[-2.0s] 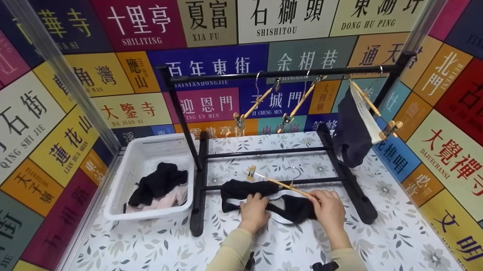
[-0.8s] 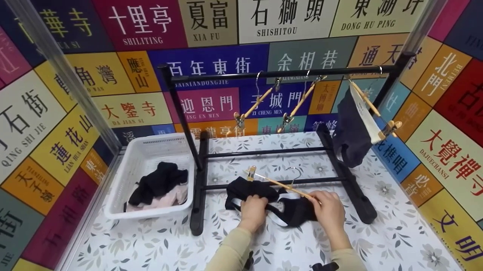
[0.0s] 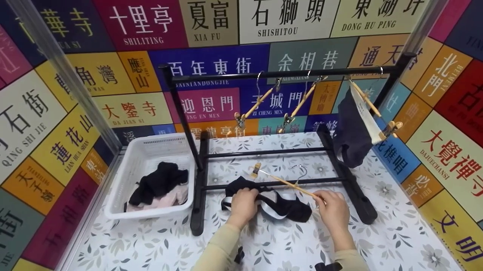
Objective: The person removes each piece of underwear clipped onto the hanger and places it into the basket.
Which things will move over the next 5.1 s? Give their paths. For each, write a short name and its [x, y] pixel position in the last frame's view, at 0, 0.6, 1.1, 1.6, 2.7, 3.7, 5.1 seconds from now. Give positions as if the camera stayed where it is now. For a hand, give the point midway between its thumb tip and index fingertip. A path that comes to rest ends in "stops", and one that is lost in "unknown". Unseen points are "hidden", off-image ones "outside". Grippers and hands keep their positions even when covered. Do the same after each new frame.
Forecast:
black underwear with white waistband: [268, 202] [260, 194] [246, 185] [229, 173] [175, 171] [165, 183] [154, 192]
wooden clip hanger: [291, 184] [295, 184] [298, 183] [300, 181] [305, 171] [309, 167] [320, 149]
left hand: [263, 195] [253, 182] [240, 169] [224, 158] [166, 150] [154, 167] [185, 173]
right hand: [318, 191] [320, 191] [324, 188] [326, 187] [334, 178] [337, 174] [350, 155]

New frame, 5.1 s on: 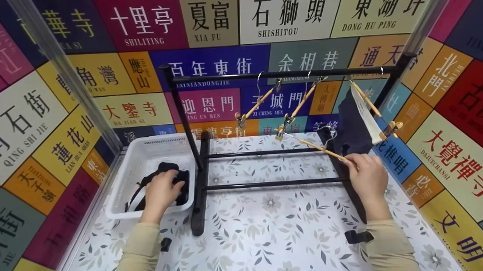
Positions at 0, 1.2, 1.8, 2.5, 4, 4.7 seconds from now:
wooden clip hanger: [321, 149] [335, 138] [346, 133] [358, 127] [371, 105] [366, 97]
left hand: [185, 173] [219, 181] [227, 187] [243, 195] [261, 200] [269, 204]
right hand: [350, 155] [366, 146] [377, 141] [389, 136] [405, 114] [399, 104]

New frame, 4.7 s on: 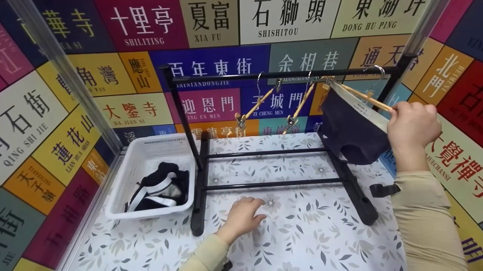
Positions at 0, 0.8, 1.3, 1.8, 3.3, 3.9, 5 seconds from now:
wooden clip hanger: [366, 98] [345, 100] [349, 100] stops
navy underwear with cream waistband: [355, 128] [355, 128] [355, 128] [355, 128] [357, 130] [365, 125] [349, 159]
wooden clip hanger: [365, 99] [365, 99] [365, 99] [365, 99] [369, 100] [381, 97] [354, 141]
left hand: [269, 205] [277, 203] [282, 198] [285, 191] [300, 192] [305, 191] [297, 176]
right hand: [399, 105] [372, 109] [372, 109] [386, 107] [404, 118] [415, 115] [395, 163]

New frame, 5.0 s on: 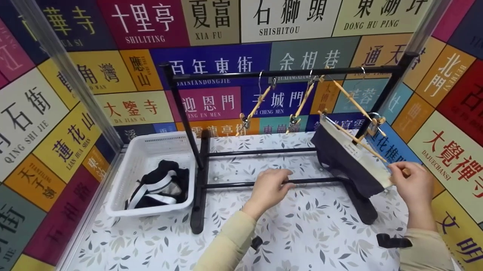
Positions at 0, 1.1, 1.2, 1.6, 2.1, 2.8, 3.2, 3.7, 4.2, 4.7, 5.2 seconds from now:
navy underwear with cream waistband: [349, 158] [321, 170] [318, 171] [313, 178] [309, 182] [303, 183] [297, 182] [291, 183] [286, 184] stops
wooden clip hanger: [355, 140] [321, 160] [319, 162] [312, 170] [307, 174] [300, 176] [296, 175] [291, 176] [286, 179] [284, 181] [283, 181]
left hand: [297, 175] [279, 159] [278, 158] [274, 157] [269, 165] [263, 169] [259, 169] [254, 169] [247, 172] [247, 175] [246, 175]
right hand: [395, 162] [363, 171] [360, 171] [354, 173] [350, 176] [343, 175] [339, 173] [333, 173] [327, 175] stops

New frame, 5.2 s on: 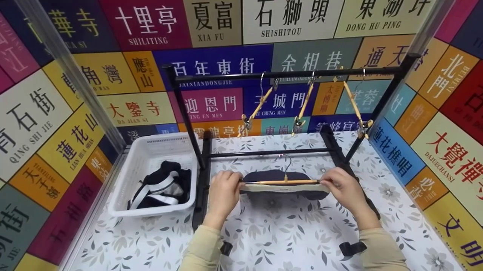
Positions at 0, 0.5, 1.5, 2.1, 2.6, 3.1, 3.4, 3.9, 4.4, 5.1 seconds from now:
navy underwear with cream waistband: [285, 187] [285, 187] [285, 200] stops
wooden clip hanger: [285, 182] [283, 181] [280, 178] [279, 177] [277, 178] [274, 180] [274, 180] [273, 181] stops
right hand: [325, 178] [323, 178] [319, 173] [319, 174] [317, 175] [313, 176] [312, 176] [311, 177] [313, 176] [316, 174]

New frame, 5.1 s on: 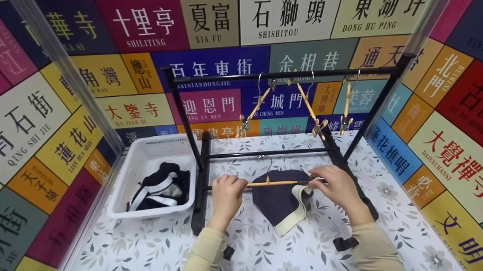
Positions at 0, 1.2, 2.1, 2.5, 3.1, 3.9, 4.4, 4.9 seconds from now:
right hand: [314, 174] [312, 171] [312, 171] [313, 171] [312, 171] [303, 175] [302, 178] [305, 179]

